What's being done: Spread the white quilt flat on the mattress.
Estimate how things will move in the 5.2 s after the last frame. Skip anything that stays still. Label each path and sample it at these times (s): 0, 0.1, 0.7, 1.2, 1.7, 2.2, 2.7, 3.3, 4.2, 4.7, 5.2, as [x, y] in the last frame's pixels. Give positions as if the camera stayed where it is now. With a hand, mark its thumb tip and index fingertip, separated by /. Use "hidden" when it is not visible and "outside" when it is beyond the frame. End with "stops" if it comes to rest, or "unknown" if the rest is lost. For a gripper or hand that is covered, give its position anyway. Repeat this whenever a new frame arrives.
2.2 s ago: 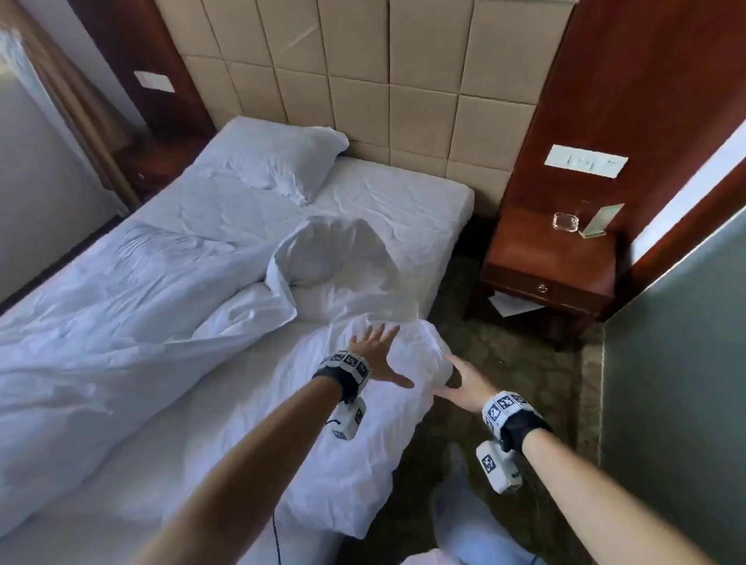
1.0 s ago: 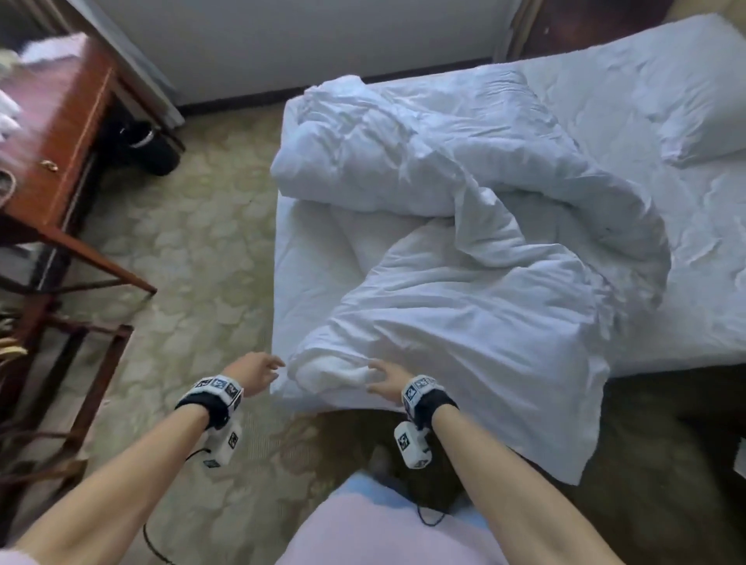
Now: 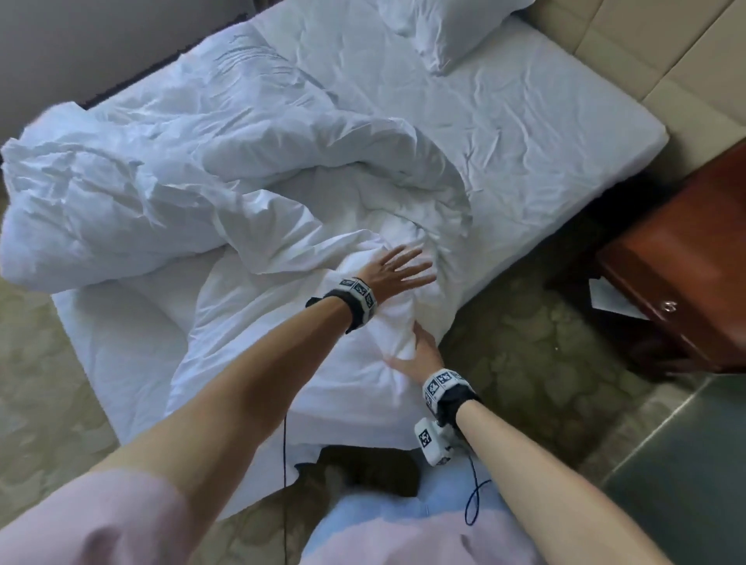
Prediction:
white quilt: [280, 227] [285, 222] [258, 263] [235, 279] [240, 271] [240, 271] [270, 269] [275, 276] [248, 257] [284, 210] [346, 181]
left hand: [383, 287]/[426, 276] [385, 299]/[391, 303] [91, 521]/[113, 498] outside [322, 412]/[306, 350] [344, 368]/[324, 301] [383, 447]/[380, 428] [384, 397]/[366, 391] [287, 257]/[277, 277] [421, 188]/[421, 181] [506, 221]/[501, 219]
right hand: [381, 357]/[410, 323] [390, 361]/[404, 335] [193, 471]/[160, 450] [262, 496]/[239, 457] [416, 365]/[380, 337] [423, 320]/[381, 278] [435, 341]/[409, 344] [442, 319]/[406, 304] [365, 284]/[346, 259] [391, 124]/[376, 111] [474, 218]/[435, 206]

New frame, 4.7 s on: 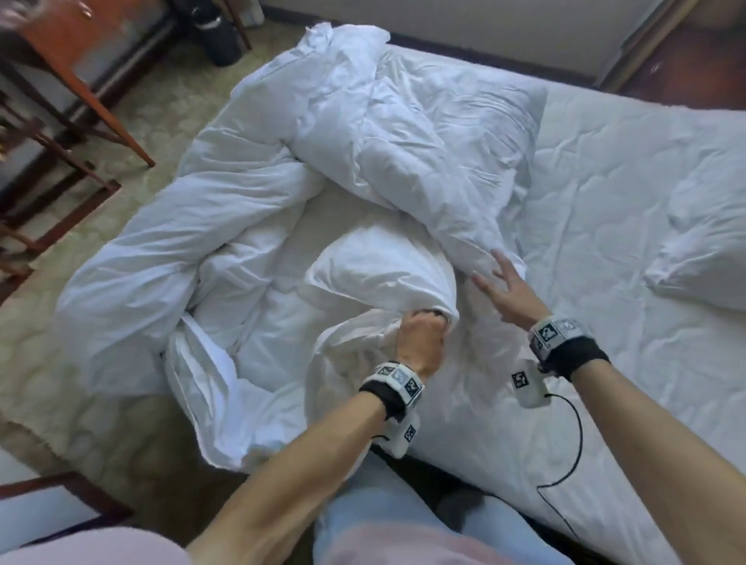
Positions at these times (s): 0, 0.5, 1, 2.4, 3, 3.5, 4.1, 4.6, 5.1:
white quilt: [326, 233] [364, 270] [357, 246] [385, 290] [364, 283] [366, 263] stops
left hand: [433, 344]/[443, 340] [447, 463]/[453, 455] [442, 329]/[391, 290] [635, 544]/[648, 502] [445, 403]/[449, 375] [246, 392]/[227, 351] [17, 425]/outside outside [30, 120]/[58, 92]
right hand: [469, 275]/[489, 251] [455, 420]/[449, 369] [482, 327]/[494, 282] [696, 428]/[691, 404] [527, 392]/[533, 362] [363, 348]/[370, 311] [172, 352]/[191, 313] [96, 281]/[127, 252] [130, 204]/[168, 198]

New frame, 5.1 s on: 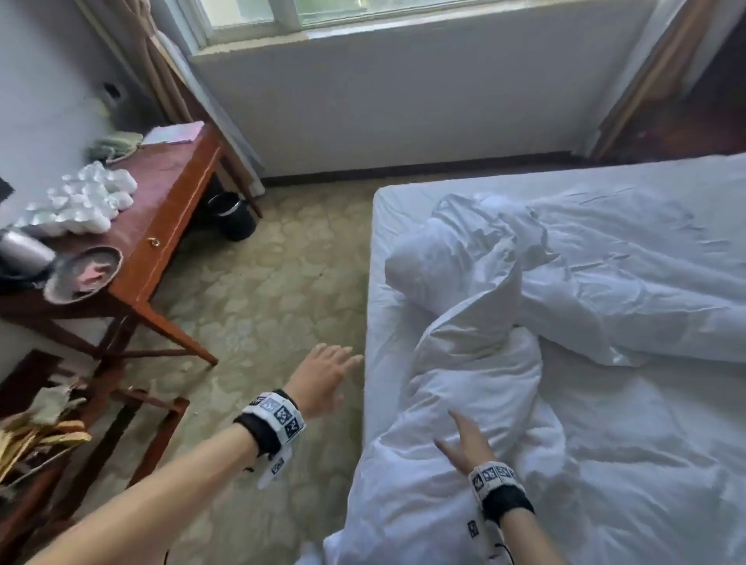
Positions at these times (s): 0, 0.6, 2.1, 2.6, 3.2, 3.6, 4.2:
white quilt: [565, 373] [565, 373] [518, 325] [445, 288] [487, 348] stops
left hand: [342, 395]/[362, 352] [350, 251]/[378, 231] [422, 135]/[428, 146] [348, 133]/[349, 142] [395, 95]/[408, 96] [451, 89]/[459, 93] [541, 126]/[536, 138]
right hand: [433, 440]/[450, 411] [396, 312]/[430, 306] [379, 211]/[393, 214] [310, 201]/[321, 206] [372, 145]/[381, 158] [431, 133]/[437, 149] [473, 167]/[464, 188]

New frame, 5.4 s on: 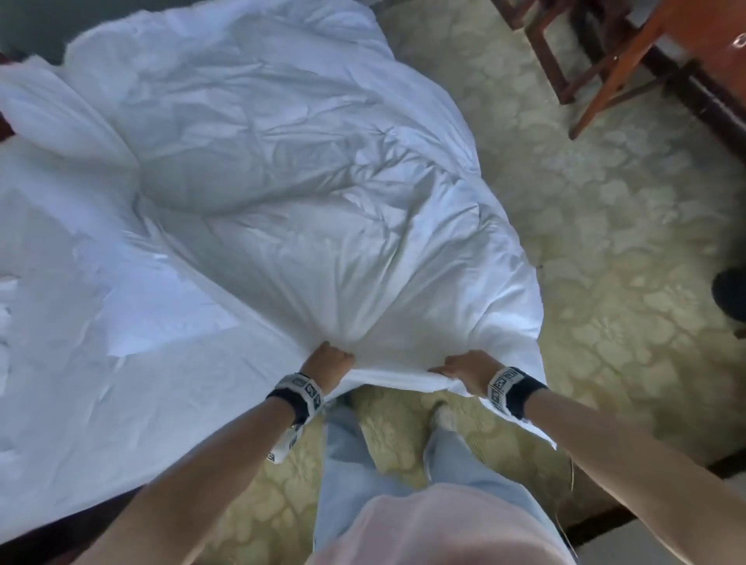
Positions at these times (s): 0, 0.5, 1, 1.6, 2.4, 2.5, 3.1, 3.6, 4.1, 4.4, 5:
white quilt: [315, 204] [314, 190] [314, 190] [314, 190] [210, 221] [192, 229] [167, 237] [201, 203] [51, 233] [28, 273] [109, 246]
left hand: [329, 368]/[338, 373] [262, 332]/[288, 310] [96, 318]/[126, 283] [151, 246]/[181, 206] [88, 371]/[114, 370] [78, 402]/[115, 399] [50, 315]/[96, 291] [105, 266]/[119, 269] outside outside outside/[0, 321]
right hand: [460, 376]/[430, 363] [371, 368]/[366, 328] [215, 334]/[234, 285] [208, 281]/[218, 235] [183, 391]/[161, 365] [188, 417]/[169, 390] [110, 369]/[140, 321] [103, 323]/[151, 279] [4, 353]/outside [2, 438]/outside outside/[29, 336]

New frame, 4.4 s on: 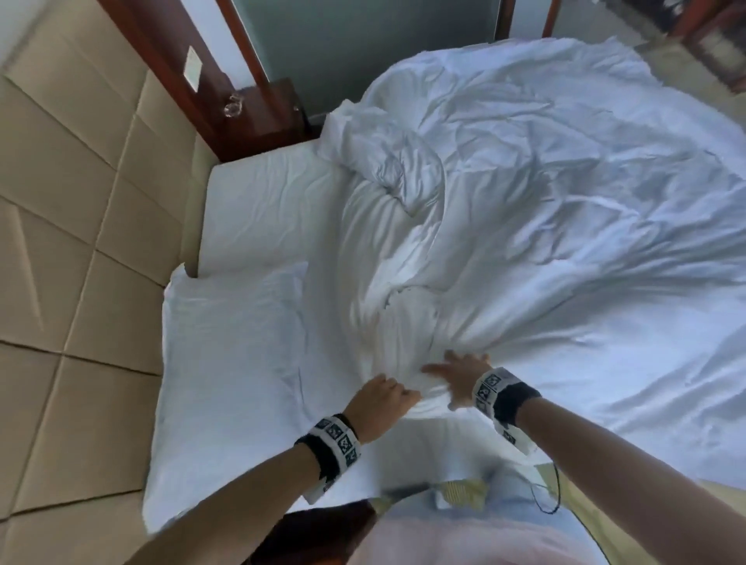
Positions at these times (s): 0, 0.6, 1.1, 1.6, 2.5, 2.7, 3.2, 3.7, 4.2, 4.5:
white quilt: [536, 250] [552, 239] [538, 226] [476, 222] [494, 240] [490, 245] [472, 286] [443, 304] [472, 320] [472, 320]
left hand: [386, 414]/[400, 413] [376, 295]/[395, 294] [348, 261]/[349, 268] [233, 320]/[242, 320] [365, 378]/[382, 352] [402, 400]/[417, 375] [403, 410]/[409, 407] [197, 458]/[221, 435] [378, 539]/[370, 485] [398, 529]/[388, 453]
right hand: [447, 408]/[421, 366] [420, 351]/[431, 312] [456, 360]/[465, 328] [420, 315]/[424, 298] [535, 292]/[525, 268] [440, 401]/[433, 358] [475, 408]/[452, 391] [283, 545]/[265, 508] [473, 472]/[431, 439] [472, 446]/[428, 415]

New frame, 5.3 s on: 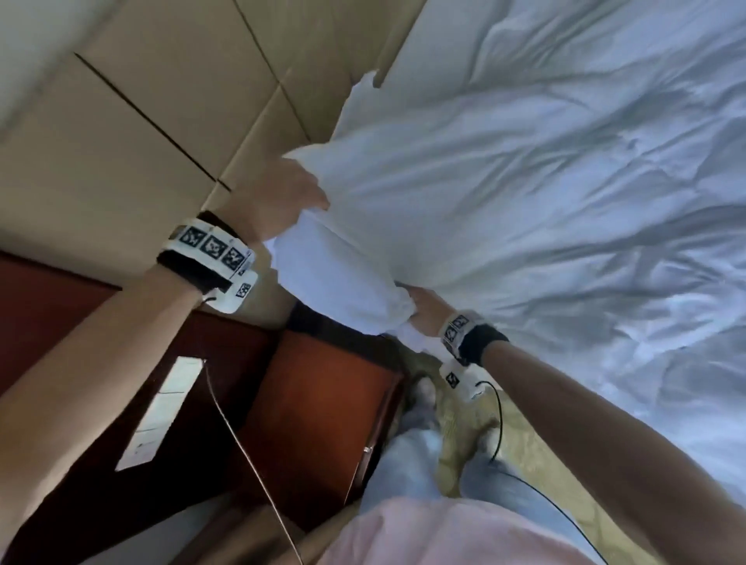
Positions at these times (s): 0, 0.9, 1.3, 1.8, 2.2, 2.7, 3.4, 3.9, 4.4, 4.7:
white quilt: [571, 198] [478, 196] [484, 192] [518, 201] [668, 231] [668, 231] [668, 231] [668, 231] outside outside
left hand: [317, 183]/[319, 195] [299, 261]/[287, 235] [333, 241]/[322, 225] [325, 283]/[319, 264] [378, 289]/[375, 249] [629, 421]/[661, 376] outside outside outside outside
right hand: [406, 315]/[385, 285] [365, 273]/[362, 231] [375, 258]/[380, 211] [408, 311]/[408, 269] [522, 378]/[544, 333] outside outside outside outside outside

